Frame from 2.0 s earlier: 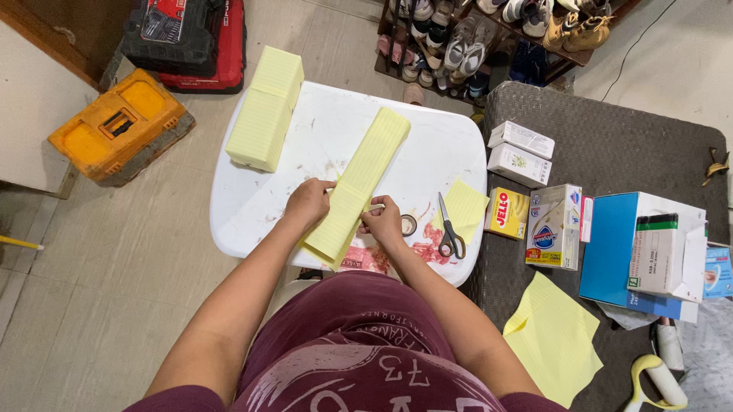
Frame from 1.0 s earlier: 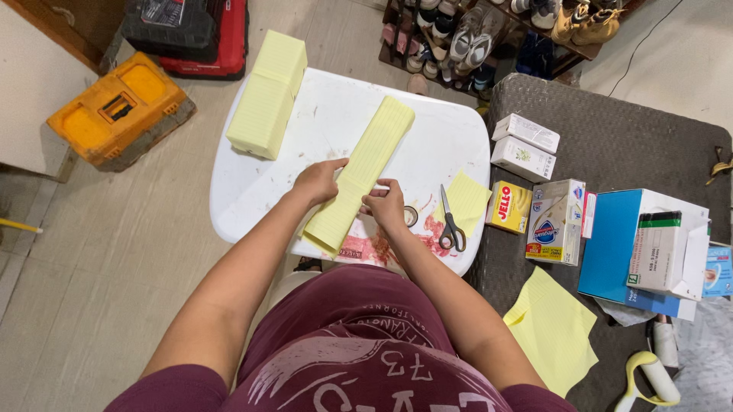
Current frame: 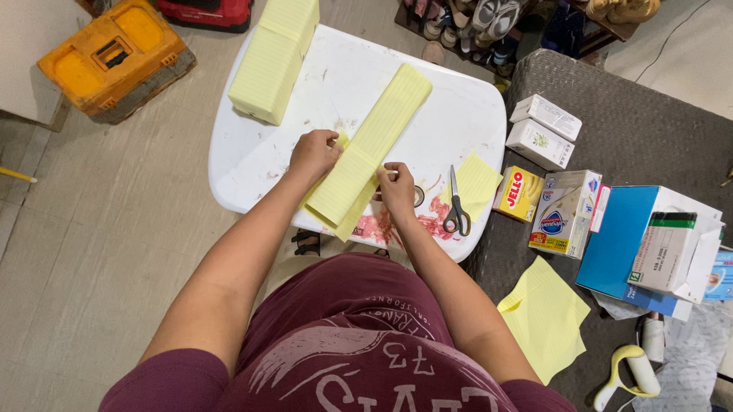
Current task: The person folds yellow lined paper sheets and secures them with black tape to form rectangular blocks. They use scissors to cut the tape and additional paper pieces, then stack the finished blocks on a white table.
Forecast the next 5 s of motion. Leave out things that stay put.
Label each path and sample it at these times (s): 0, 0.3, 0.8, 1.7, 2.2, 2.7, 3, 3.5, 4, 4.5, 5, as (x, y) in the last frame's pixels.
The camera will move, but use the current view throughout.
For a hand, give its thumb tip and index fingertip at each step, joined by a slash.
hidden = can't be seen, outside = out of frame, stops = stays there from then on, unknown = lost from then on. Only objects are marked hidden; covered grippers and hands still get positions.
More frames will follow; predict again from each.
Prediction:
long yellow paper-wrapped block: (370, 145) (370, 145) (370, 148) (361, 126) (355, 127) (342, 133) stops
yellow lined wrapping sheet: (352, 212) (355, 212) (355, 211) (293, 167) (281, 156) (302, 161) stops
black tape roll: (417, 196) (417, 196) (417, 196) (417, 196) (410, 199) (421, 205) (421, 198) (429, 204) stops
left hand: (341, 149)/(335, 137) (338, 146)/(335, 145) (345, 142)/(340, 140) (344, 173)/(338, 116) (328, 160)/(333, 115) (418, 225)/(432, 183) (417, 212)/(420, 181) (414, 210)/(424, 184) (412, 211)/(411, 197) (419, 206)/(416, 193) (417, 209)/(409, 200)
right hand: (380, 172)/(385, 168) (382, 180)/(389, 166) (380, 176)/(389, 156) (416, 181)/(424, 167) (401, 209)/(410, 184) (434, 189)/(413, 195) (434, 193)/(423, 182) (428, 198)/(424, 176) (426, 197)/(420, 175) (431, 188)/(423, 174) (429, 188)/(422, 174)

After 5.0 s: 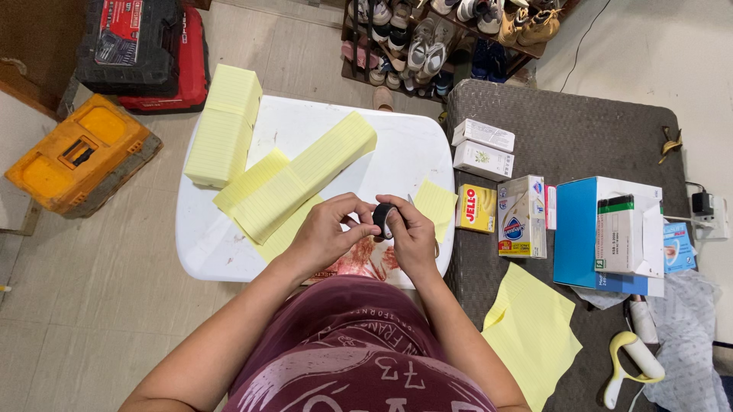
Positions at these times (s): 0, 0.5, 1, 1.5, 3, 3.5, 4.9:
black tape roll: (384, 221) (380, 222) (371, 220) (372, 220) (366, 219) stops
gray-handled scissors: (411, 203) (411, 203) (411, 203) (411, 203) (411, 203) (411, 203) (419, 230)
left hand: (377, 230)/(369, 224) (364, 219)/(361, 214) (361, 208)/(357, 202) (361, 215)/(359, 211) (361, 195)/(364, 198) (364, 205)/(362, 200) (372, 238)/(362, 208)
right hand: (388, 210)/(379, 198) (386, 211)/(377, 198) (377, 211)/(367, 201) (378, 213)/(371, 197) (372, 212)/(359, 209) (375, 209)/(360, 205) (420, 247)/(425, 235)

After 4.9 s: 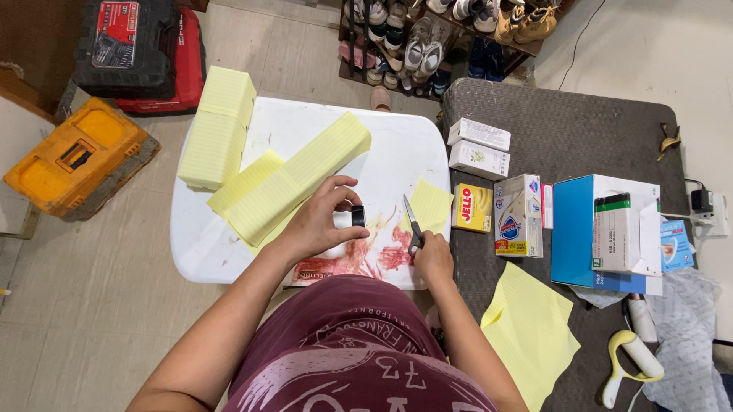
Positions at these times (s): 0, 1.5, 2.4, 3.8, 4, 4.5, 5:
black tape roll: (357, 217) (371, 227) (373, 229) (359, 228) stops
small piece of black tape: hidden hidden hidden (348, 215) (341, 219) (345, 225) (324, 194)
left hand: (366, 237)/(355, 208) (376, 250)/(370, 217) (376, 250)/(373, 212) (340, 234)/(346, 216) (335, 236)/(341, 216) (305, 250)/(297, 231) (296, 229)/(295, 228)
right hand: (416, 245)/(420, 234) (438, 243)/(412, 219) (440, 242)/(418, 220) (352, 218)/(356, 215) (344, 219)/(348, 218) (348, 228)/(352, 228) (329, 223)/(328, 195)

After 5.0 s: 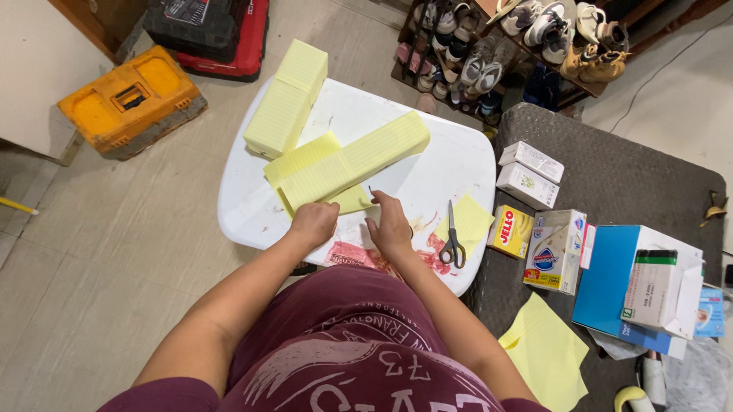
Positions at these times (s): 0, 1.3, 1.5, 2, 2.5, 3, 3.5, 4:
yellow lined wrapping sheet: (320, 181) (298, 168) (298, 165) (307, 158) (323, 154) (321, 210) (323, 210) (329, 203)
small piece of black tape: (370, 190) (325, 184) (325, 184) (326, 183) (326, 179) (333, 190) (335, 181) (405, 150)
left hand: (330, 217)/(329, 217) (324, 212)/(320, 188) (324, 207)/(323, 188) (322, 194)/(319, 183) (309, 147)/(321, 130) (323, 167)/(334, 157) (326, 165)/(329, 163) (339, 191)/(328, 154)
right hand: (368, 219)/(374, 192) (335, 194)/(330, 184) (336, 195)/(330, 183) (336, 193)/(330, 182) (339, 195)/(330, 179) (343, 200)/(342, 193) (339, 199)/(341, 181) (394, 171)/(406, 149)

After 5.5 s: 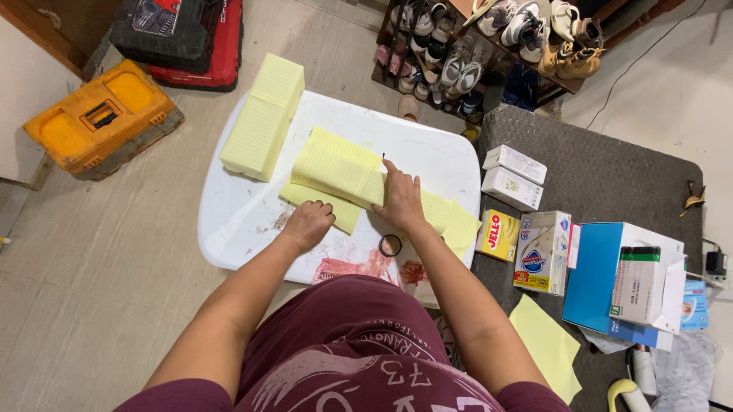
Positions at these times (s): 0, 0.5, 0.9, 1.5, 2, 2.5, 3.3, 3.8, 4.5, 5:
long yellow paper-wrapped block: (373, 190) (373, 191) (374, 192) (378, 194) (375, 195) (367, 202) stops
small piece of black tape: (384, 156) (381, 159) (382, 160) (386, 161) (384, 164) (383, 149) (344, 150) (346, 152) stops
left hand: (325, 222)/(325, 225) (338, 204)/(338, 205) (338, 195)/(337, 198) (345, 196)/(346, 197) (353, 200)/(354, 201) (343, 207)/(349, 205) (339, 218)/(342, 218) (340, 213)/(344, 215) (345, 212)/(345, 216) (344, 214)/(344, 163)
right hand: (373, 210)/(387, 160) (375, 213)/(384, 162) (377, 216)/(385, 164) (379, 216)/(388, 166) (378, 217)/(387, 169) (373, 192)/(387, 154) (352, 176)/(348, 154) (354, 176)/(349, 171) (358, 178)/(353, 160) (358, 177)/(352, 156)

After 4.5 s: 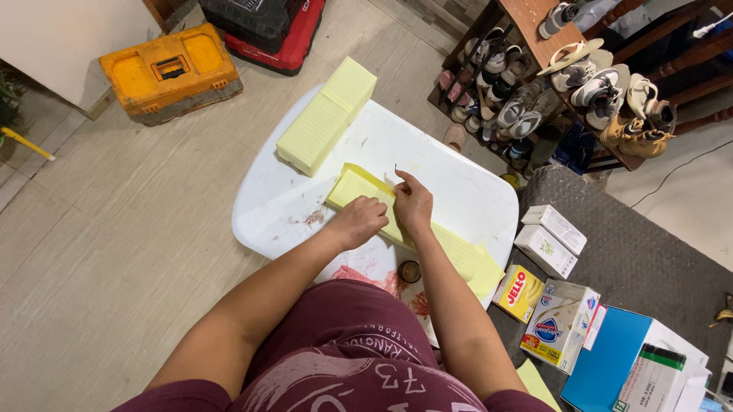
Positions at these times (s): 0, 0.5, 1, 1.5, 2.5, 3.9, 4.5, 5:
long yellow paper-wrapped block: (401, 224) (403, 220) (404, 221) (408, 218) (408, 211) stops
yellow lined wrapping sheet: (365, 191) (376, 198) (382, 203) (378, 202) (384, 199) stops
small piece of black tape: (395, 167) (399, 164) (433, 166) (395, 167) (385, 220) (378, 216) (378, 215) hidden
left hand: (377, 222)/(376, 226) (374, 224)/(389, 173) (370, 220)/(378, 187) stops
right hand: (398, 192)/(398, 173) (399, 191)/(399, 169) (412, 198)/(432, 168) (386, 231)/(399, 172) (386, 225)/(390, 222) (382, 211)/(385, 211) (384, 216)/(387, 216) (378, 218)/(380, 219)

